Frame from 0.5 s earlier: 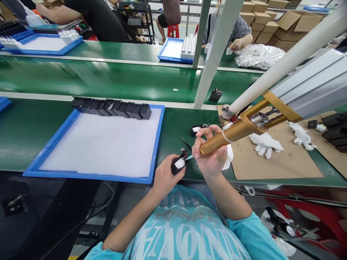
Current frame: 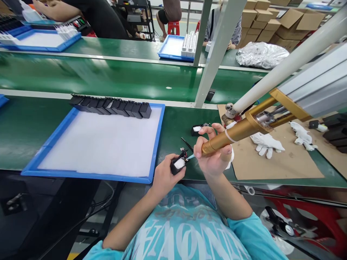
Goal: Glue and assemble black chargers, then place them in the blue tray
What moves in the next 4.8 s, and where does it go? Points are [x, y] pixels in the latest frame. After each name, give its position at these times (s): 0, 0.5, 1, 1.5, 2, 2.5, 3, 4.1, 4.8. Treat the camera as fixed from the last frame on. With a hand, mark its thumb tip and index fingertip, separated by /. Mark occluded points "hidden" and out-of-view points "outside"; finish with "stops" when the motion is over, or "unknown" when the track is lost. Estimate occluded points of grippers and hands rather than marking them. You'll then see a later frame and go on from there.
gold glue dispenser: [246, 127] hidden [242, 125] [255, 123] [263, 88] [250, 77] stops
black charger: [178, 164] [184, 163] [184, 162] [177, 156] [159, 126] [158, 126] [155, 122] [164, 130] [165, 131]
black charger: [209, 96] [209, 96] [209, 96] [209, 96] [209, 96] [165, 85] [166, 96] [181, 121] [181, 121]
black tweezers: [188, 144] [188, 144] [188, 144] [188, 144] [188, 144] [188, 144] [188, 144] [181, 149] [182, 143]
left hand: [182, 166]/[178, 157] [189, 165]/[185, 154] [190, 164]/[186, 151] [178, 157]/[180, 145] [165, 131]/[162, 120] [163, 129]/[162, 120] [154, 120]/[160, 119] [161, 127]/[167, 128] [162, 129]/[169, 131]
right hand: [230, 146]/[213, 129] [225, 146]/[207, 129] [232, 147]/[208, 129] [247, 141]/[227, 131] [229, 116]/[237, 107] [171, 94]/[171, 83] [167, 98]/[165, 90] [185, 155]/[183, 150] [186, 156]/[187, 152]

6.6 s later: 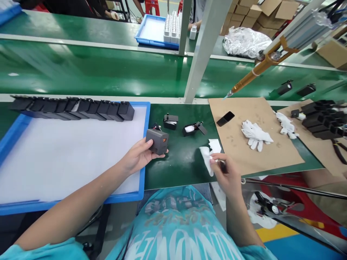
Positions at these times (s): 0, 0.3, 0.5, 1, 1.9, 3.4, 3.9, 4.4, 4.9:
black charger: [157, 142] [156, 142] [157, 143] [153, 143] [150, 139] [151, 142] stops
black tweezers: [221, 165] [176, 159] [182, 156] [179, 153] [174, 160] [191, 158] [190, 160] [187, 170] [189, 162]
white wiping cloth: [207, 159] [163, 162] [173, 154] [167, 158] [185, 149] [198, 144] stops
left hand: [153, 140]/[161, 138] [152, 141]/[161, 141] [152, 142]/[160, 140] [150, 144]/[158, 138] [146, 141]/[152, 133] [145, 141]/[156, 137] [146, 141]/[157, 136] [147, 142]/[157, 137] [147, 143]/[157, 139]
right hand: [210, 161]/[210, 160] [167, 158]/[167, 157] [172, 153]/[172, 154] [169, 152]/[166, 152] [175, 163]/[174, 162] [202, 160]/[188, 162] [199, 164]/[187, 164] [199, 167]/[187, 171] [198, 164]/[188, 164]

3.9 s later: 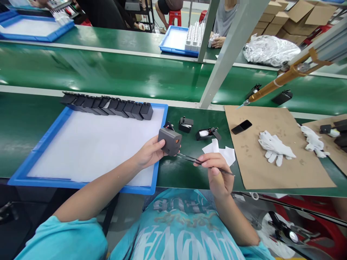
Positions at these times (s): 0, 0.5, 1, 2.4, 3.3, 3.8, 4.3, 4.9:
black charger: [170, 142] [170, 142] [170, 143] [172, 150] [178, 154] [178, 155] [179, 156] [175, 154]
black tweezers: [205, 163] [203, 172] [205, 164] [206, 166] [202, 162] [203, 163] [204, 165] [218, 162]
left hand: [165, 140]/[174, 136] [166, 140]/[174, 137] [166, 141]/[174, 139] [177, 158]/[178, 142] [173, 156]/[182, 148] [174, 156]/[182, 149] [179, 162]/[181, 149] [181, 161]/[184, 144]
right hand: [213, 168]/[202, 167] [214, 171]/[202, 173] [213, 168]/[203, 166] [209, 154]/[202, 162] [207, 163]/[200, 161] [208, 162]/[202, 161] [204, 166]/[199, 164] [227, 162]/[219, 161]

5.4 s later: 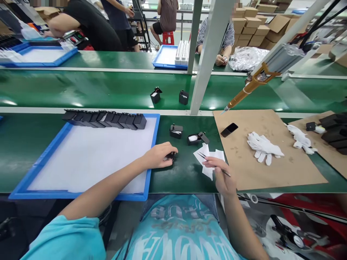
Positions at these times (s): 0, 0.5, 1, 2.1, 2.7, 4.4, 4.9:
black charger: [170, 157] [166, 158] [165, 156] [164, 156] [162, 153] [157, 150] [150, 165]
black tweezers: [215, 165] [205, 154] [202, 158] stops
black charger: [156, 96] [156, 96] [156, 96] [117, 99] [117, 95] [188, 125] [188, 125]
left hand: [170, 157]/[177, 154] [170, 159]/[177, 152] [172, 162]/[176, 158] [171, 167]/[178, 166] [169, 163]/[175, 159] [148, 144]/[156, 135] [148, 150]/[158, 141]
right hand: [215, 167]/[207, 163] [208, 169]/[195, 161] [209, 167]/[195, 161] [120, 96]/[115, 92] [130, 100]/[120, 96] unknown

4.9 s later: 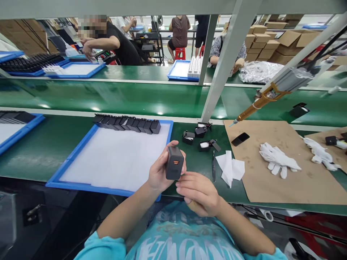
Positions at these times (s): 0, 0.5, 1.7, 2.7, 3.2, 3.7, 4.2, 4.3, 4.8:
gold glue dispenser: [260, 103] [260, 103] [259, 112] [249, 148] [241, 147] [242, 147] [237, 148] [237, 149] [241, 149]
black charger: [175, 163] [164, 153] [161, 128] stops
black charger: [188, 137] [188, 137] [182, 158] [187, 175] [184, 175] [186, 176] [190, 174] stops
left hand: [169, 152]/[177, 144] [165, 148]/[164, 142] [175, 158]/[188, 158] [184, 174]/[185, 165] [188, 177]/[185, 166] [189, 179]/[187, 168] [194, 177]/[192, 165] [196, 176]/[192, 165] [191, 176]/[190, 163]
right hand: [187, 200]/[176, 193] [193, 182]/[186, 180] [242, 122]/[248, 112] [232, 157]/[224, 143] [226, 158]/[218, 144] [229, 158]/[220, 146] [225, 161]/[213, 145] [225, 162]/[211, 148] [240, 161]/[220, 147]

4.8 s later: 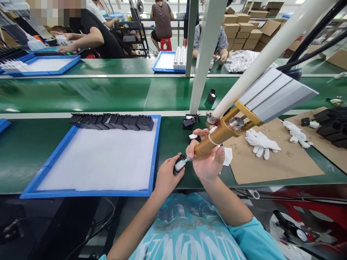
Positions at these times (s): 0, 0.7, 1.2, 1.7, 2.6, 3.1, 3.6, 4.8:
gold glue dispenser: [222, 134] [240, 135] [240, 138] [243, 135] [248, 130] [247, 132] [246, 134] [249, 127]
black charger: [179, 165] [183, 163] [182, 164] [173, 168] [132, 160] [157, 151] hidden [168, 140]
black charger: [211, 97] [211, 97] [211, 97] [211, 97] [211, 97] [211, 97] [211, 97] [181, 165]
left hand: [182, 168]/[181, 155] [187, 161]/[187, 158] [187, 161]/[187, 158] [170, 152]/[175, 154] [127, 142]/[136, 142] [154, 139]/[158, 139] [175, 131]/[169, 118] [178, 171]/[181, 159]
right hand: [223, 146]/[204, 135] [243, 148]/[225, 136] [246, 150]/[227, 137] [248, 149]/[231, 137] [247, 145]/[233, 131] unknown

